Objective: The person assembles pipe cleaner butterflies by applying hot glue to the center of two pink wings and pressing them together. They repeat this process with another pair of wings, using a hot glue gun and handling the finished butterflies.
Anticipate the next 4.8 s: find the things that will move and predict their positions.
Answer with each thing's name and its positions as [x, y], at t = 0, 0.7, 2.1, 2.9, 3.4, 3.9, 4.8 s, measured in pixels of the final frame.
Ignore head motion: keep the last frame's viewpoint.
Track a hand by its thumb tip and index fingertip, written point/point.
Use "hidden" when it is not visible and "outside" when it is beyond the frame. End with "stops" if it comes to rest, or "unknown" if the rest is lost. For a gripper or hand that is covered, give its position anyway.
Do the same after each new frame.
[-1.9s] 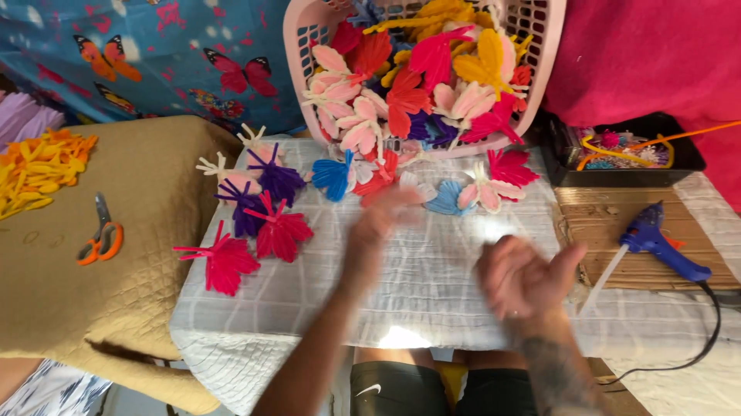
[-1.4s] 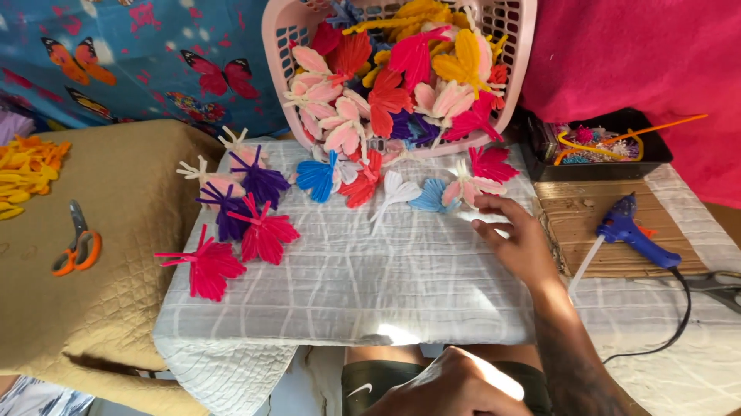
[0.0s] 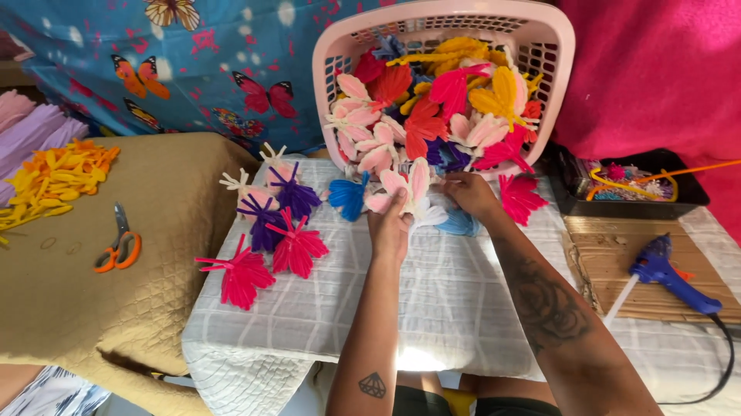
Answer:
pink and white pipe cleaner wing: [402, 188] [483, 231] [495, 268] [464, 206] [487, 222] [487, 219] [466, 220]
pink and white pipe cleaner wing: [438, 180] hidden [523, 216] [516, 242] hidden hidden [520, 243]
left hand: [411, 183]/[395, 183] [483, 222]/[478, 222] [509, 261]/[510, 251] [469, 215]/[458, 206] [488, 229]/[478, 224] [464, 216]/[469, 212] [470, 215]/[470, 217]
right hand: [447, 185]/[447, 177] [533, 242]/[526, 233] [515, 222]/[519, 225] [527, 249]/[510, 211] [487, 254]/[497, 247] [492, 249]/[493, 247] [645, 282]/[693, 250]

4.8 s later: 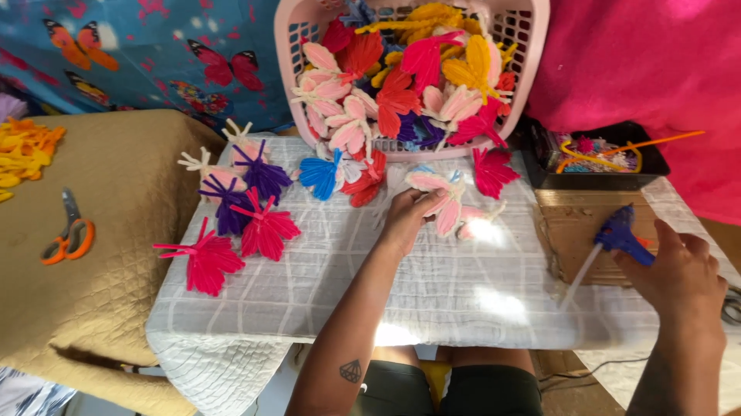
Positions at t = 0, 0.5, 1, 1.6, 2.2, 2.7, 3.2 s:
pink and white pipe cleaner wing: [439, 198] [462, 226] [532, 291] [552, 279] [495, 279] [476, 251] [487, 256]
blue hot glue gun: [621, 236] [619, 237] [623, 226] [603, 227] [635, 226] [610, 225] [534, 187]
left hand: [443, 192]/[443, 194] [461, 220]/[459, 226] [541, 285]/[556, 293] [555, 287]/[549, 278] [496, 266]/[496, 230] [497, 247]/[508, 241] [495, 238]/[504, 231]
right hand: [609, 252]/[653, 220] [617, 259]/[642, 239] [611, 263]/[641, 213] [581, 272]/[628, 214] [602, 266]/[667, 203] [587, 265]/[645, 195] [528, 224]/[565, 155]

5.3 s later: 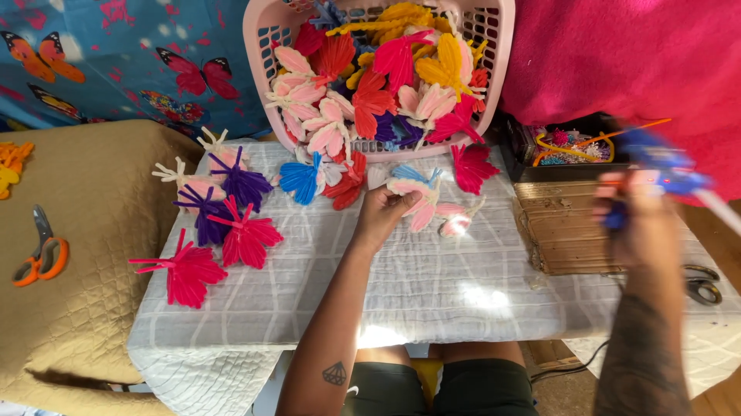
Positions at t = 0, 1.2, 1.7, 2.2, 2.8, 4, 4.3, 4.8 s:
blue hot glue gun: [654, 173] [484, 196] stops
right hand: [641, 174]/[621, 183] [492, 193]/[471, 217] [489, 193]/[471, 220] [489, 191]/[472, 221] [490, 192]/[475, 222] stops

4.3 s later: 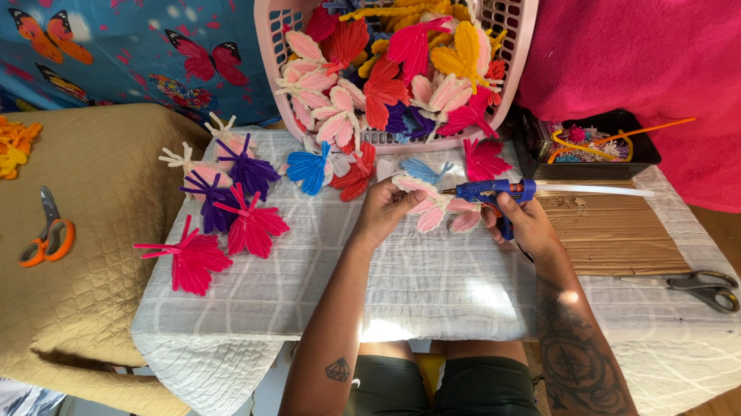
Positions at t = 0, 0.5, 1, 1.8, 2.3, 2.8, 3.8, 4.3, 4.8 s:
pink and white pipe cleaner wing: [424, 201] [423, 200] [421, 199] [399, 183] [405, 188] [406, 192] [415, 199] stops
pink and white pipe cleaner wing: [464, 215] [464, 215] [464, 215] [464, 215] [464, 215] [458, 212] [463, 175] [458, 178] [456, 181]
blue hot glue gun: [494, 194] [495, 194] [496, 194] [572, 217] [598, 229] stops
left hand: [424, 193]/[422, 188] [423, 192]/[420, 189] [422, 189]/[418, 188] [389, 172]/[390, 166] [399, 177]/[394, 179] [401, 176]/[399, 173] [426, 190]/[420, 184] [429, 192]/[424, 188] [434, 193]/[427, 187]
right hand: [499, 191]/[487, 220] [499, 191]/[489, 221] [499, 191]/[490, 221] [563, 231]/[565, 215] [597, 246]/[616, 223] [470, 224]/[461, 205] [459, 188]/[461, 184] [451, 192]/[454, 185] [446, 195]/[451, 187]

